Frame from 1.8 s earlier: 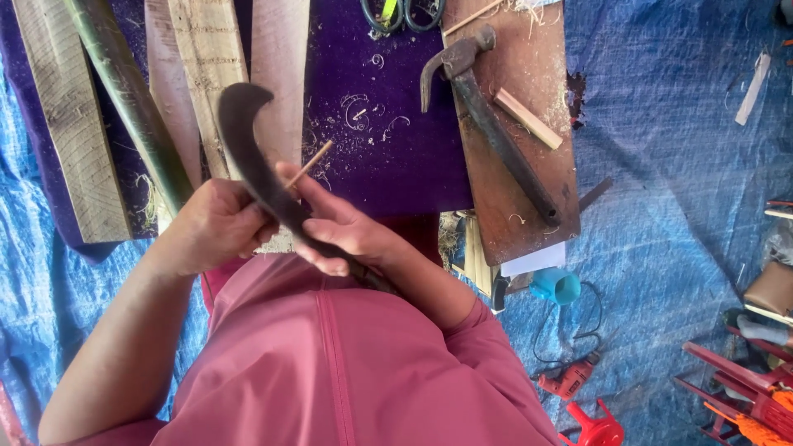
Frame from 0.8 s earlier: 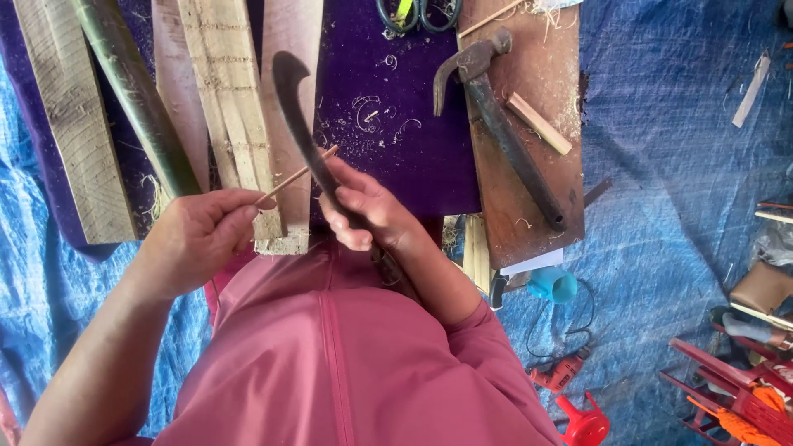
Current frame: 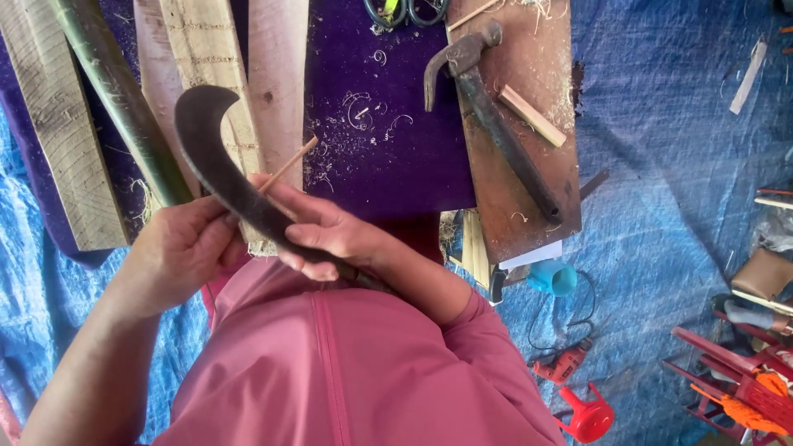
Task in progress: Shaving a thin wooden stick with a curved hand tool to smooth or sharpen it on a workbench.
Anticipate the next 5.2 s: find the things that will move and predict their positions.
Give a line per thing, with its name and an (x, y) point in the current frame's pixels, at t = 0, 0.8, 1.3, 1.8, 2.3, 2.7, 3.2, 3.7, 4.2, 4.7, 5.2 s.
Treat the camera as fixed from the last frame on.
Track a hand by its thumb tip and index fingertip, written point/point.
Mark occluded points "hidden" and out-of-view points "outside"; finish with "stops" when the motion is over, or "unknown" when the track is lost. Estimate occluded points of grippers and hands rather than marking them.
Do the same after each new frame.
curved billhook knife: (270, 223) (271, 221) (286, 213) (272, 223) (269, 230) (312, 191) (330, 184) (317, 191) (306, 193) (298, 195) (318, 183)
thin wooden stick: (275, 176) (273, 177) (273, 176) (272, 183) (273, 180) (266, 189) (261, 183) (261, 186) (261, 205) stops
left hand: (240, 220)/(269, 207) (228, 222)/(247, 214) (228, 223)/(256, 201) (233, 228)/(253, 213) (239, 213)/(251, 245) (229, 231)/(250, 205) (231, 230)/(247, 204) (229, 227)/(254, 197) (226, 244)/(258, 214) (217, 245)/(247, 207) (217, 242)/(244, 205)
right hand: (292, 234)/(254, 178) (293, 239)/(266, 168) (307, 232)/(269, 193) (294, 237)/(263, 177) (290, 244)/(261, 179) (331, 210)/(299, 148) (349, 201)/(322, 141) (338, 213)/(303, 144) (322, 210)/(291, 159) (321, 212)/(280, 169) (330, 194)/(306, 141)

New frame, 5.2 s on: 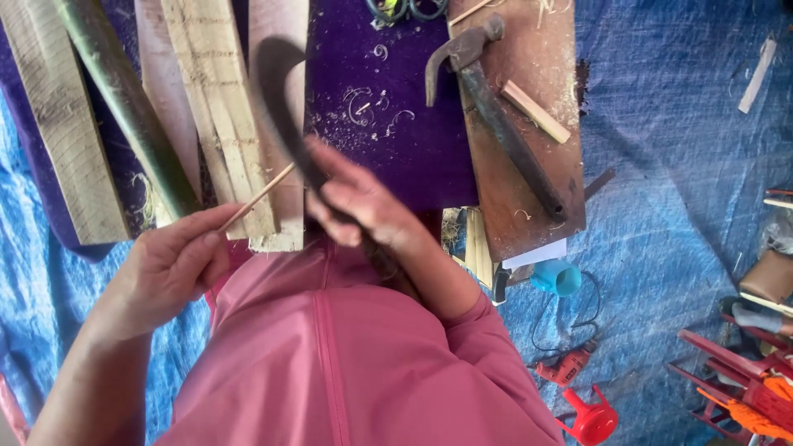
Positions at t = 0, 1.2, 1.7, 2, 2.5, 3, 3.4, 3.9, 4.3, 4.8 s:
curved billhook knife: (316, 181) (280, 215) (320, 185) (300, 197) (309, 198) (274, 223) (306, 209) (296, 207) (280, 220) (288, 212)
thin wooden stick: (258, 198) (250, 204) (259, 200) (256, 206) (257, 209) (266, 186) (255, 201) (259, 201) (276, 190) (258, 204)
left hand: (214, 241)/(241, 204) (250, 222)/(270, 203) (241, 223)/(261, 197) (248, 224)/(263, 199) (241, 231)/(256, 202) (237, 217)/(257, 208) (241, 220)/(254, 196) (238, 223)/(254, 207) (244, 218)/(262, 223) (240, 225)/(248, 213)
right hand: (328, 192)/(304, 139) (298, 234)/(277, 159) (329, 198)/(312, 138) (316, 216)/(298, 156) (323, 219)/(307, 158) (288, 247)/(286, 159) (317, 235)/(300, 153) (307, 232)/(274, 198) (293, 241)/(264, 214) (302, 233)/(270, 195)

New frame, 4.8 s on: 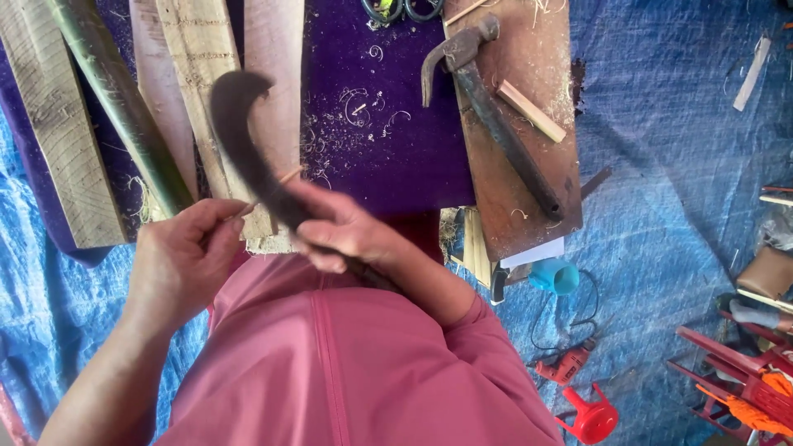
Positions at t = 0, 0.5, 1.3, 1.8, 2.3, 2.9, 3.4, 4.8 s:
curved billhook knife: (287, 211) (299, 205) (303, 202) (278, 219) (330, 176) (304, 198) (304, 204) (354, 183)
thin wooden stick: (258, 203) (287, 174) (280, 184) (285, 175) (269, 189) (280, 183) (267, 176) (292, 171)
left hand: (239, 224)/(247, 211) (240, 220)/(256, 203) (242, 221)/(259, 212) (241, 219)/(258, 214) (225, 230)/(250, 222) (241, 220)/(268, 222) (232, 213)/(257, 193) (252, 184)/(254, 181)
right hand: (301, 232)/(269, 194) (311, 225)/(289, 156) (314, 220)/(286, 167) (295, 240)/(258, 200) (333, 193)/(309, 137) (314, 219)/(290, 162) (315, 228)/(285, 155) (372, 203)/(332, 149)

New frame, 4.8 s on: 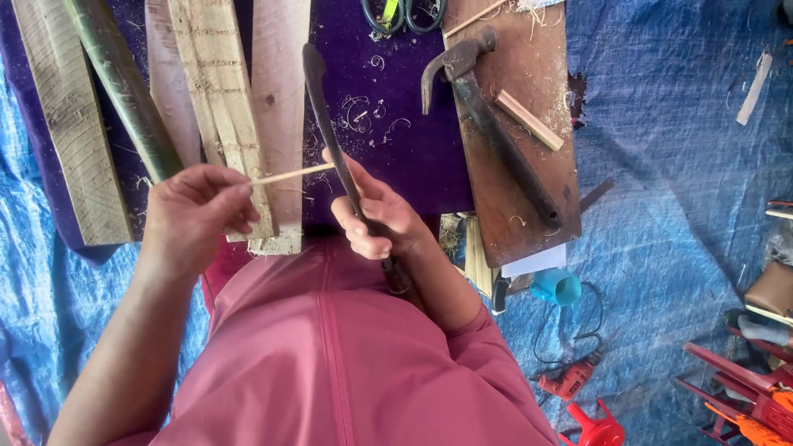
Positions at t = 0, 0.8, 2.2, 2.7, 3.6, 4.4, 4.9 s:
curved billhook knife: (349, 186) (342, 198) (276, 224) (293, 210) (302, 201) (280, 214) (343, 167)
thin wooden stick: (290, 175) (270, 199) (292, 176) (291, 176) (295, 169) (297, 172) (270, 178)
left hand: (250, 187)/(252, 184) (289, 171)/(295, 125) (260, 202)/(272, 208) (253, 212)/(257, 223) (252, 202)/(267, 204) (247, 208)/(261, 219) (222, 221)/(247, 204)
right hand: (366, 205)/(328, 153) (357, 210)/(320, 150) (293, 236)/(262, 178) (308, 226)/(271, 195) (317, 221)/(289, 154) (296, 228)/(275, 163) (345, 170)/(329, 123)

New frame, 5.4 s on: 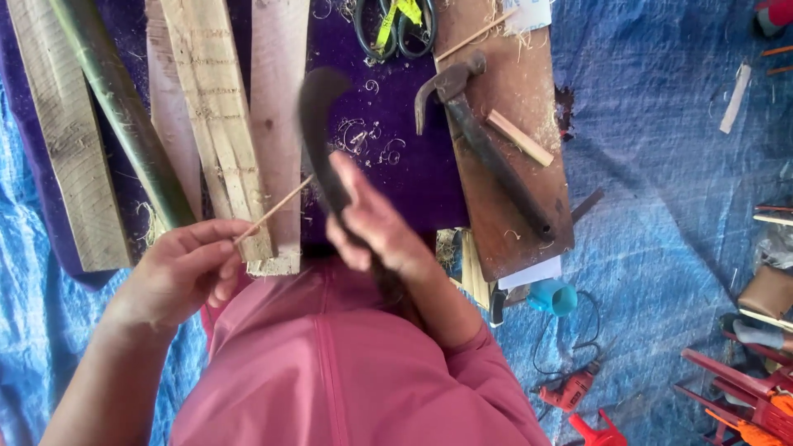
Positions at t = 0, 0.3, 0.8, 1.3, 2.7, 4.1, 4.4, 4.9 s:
curved billhook knife: (339, 202) (281, 236) (302, 233) (321, 223) (307, 213) (309, 222) (310, 215) (292, 234)
thin wooden stick: (273, 209) (294, 190) (315, 186) (292, 214) (269, 209) (280, 196) (282, 203) (271, 196)
left hand: (231, 249)/(254, 233) (245, 242)/(265, 240) (268, 214)/(278, 214) (281, 217)/(288, 245) (235, 237)/(258, 239) (252, 233)/(265, 235) (254, 244)/(263, 234) (246, 243)/(254, 232)
right hand: (350, 211)/(332, 151) (294, 248)/(268, 198) (307, 245)/(283, 189) (328, 243)/(305, 183) (315, 233)/(297, 179) (321, 243)/(297, 180) (316, 228)/(290, 185) (299, 254)/(281, 190)

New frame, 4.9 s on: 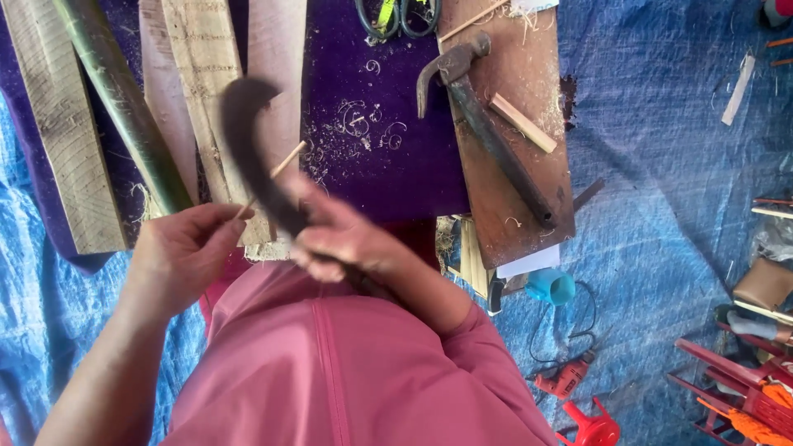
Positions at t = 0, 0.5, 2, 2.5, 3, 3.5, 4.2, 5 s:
curved billhook knife: (290, 218) (267, 231) (670, 243) (421, 189) (380, 182) (371, 187) (374, 188) (365, 188)
thin wooden stick: (268, 180) (272, 189) (487, 13) stops
short split wood piece: (523, 123) (523, 123) (605, 80) (352, 128) (345, 131) (344, 137) stops
left hand: (242, 227)/(250, 216) (234, 230)/(246, 220) (532, 81)/(532, 79) (352, 126)/(353, 120) (347, 134)/(347, 129) (337, 141)/(342, 134) (339, 143)/(344, 140) (338, 140)/(346, 133)
right hand: (297, 239)/(278, 174) (278, 247)/(245, 203) (686, 245)/(713, 184) (432, 187)/(398, 113) (389, 186)/(361, 119) (376, 200)/(360, 126) (382, 200)/(359, 129) (370, 208)/(359, 130)

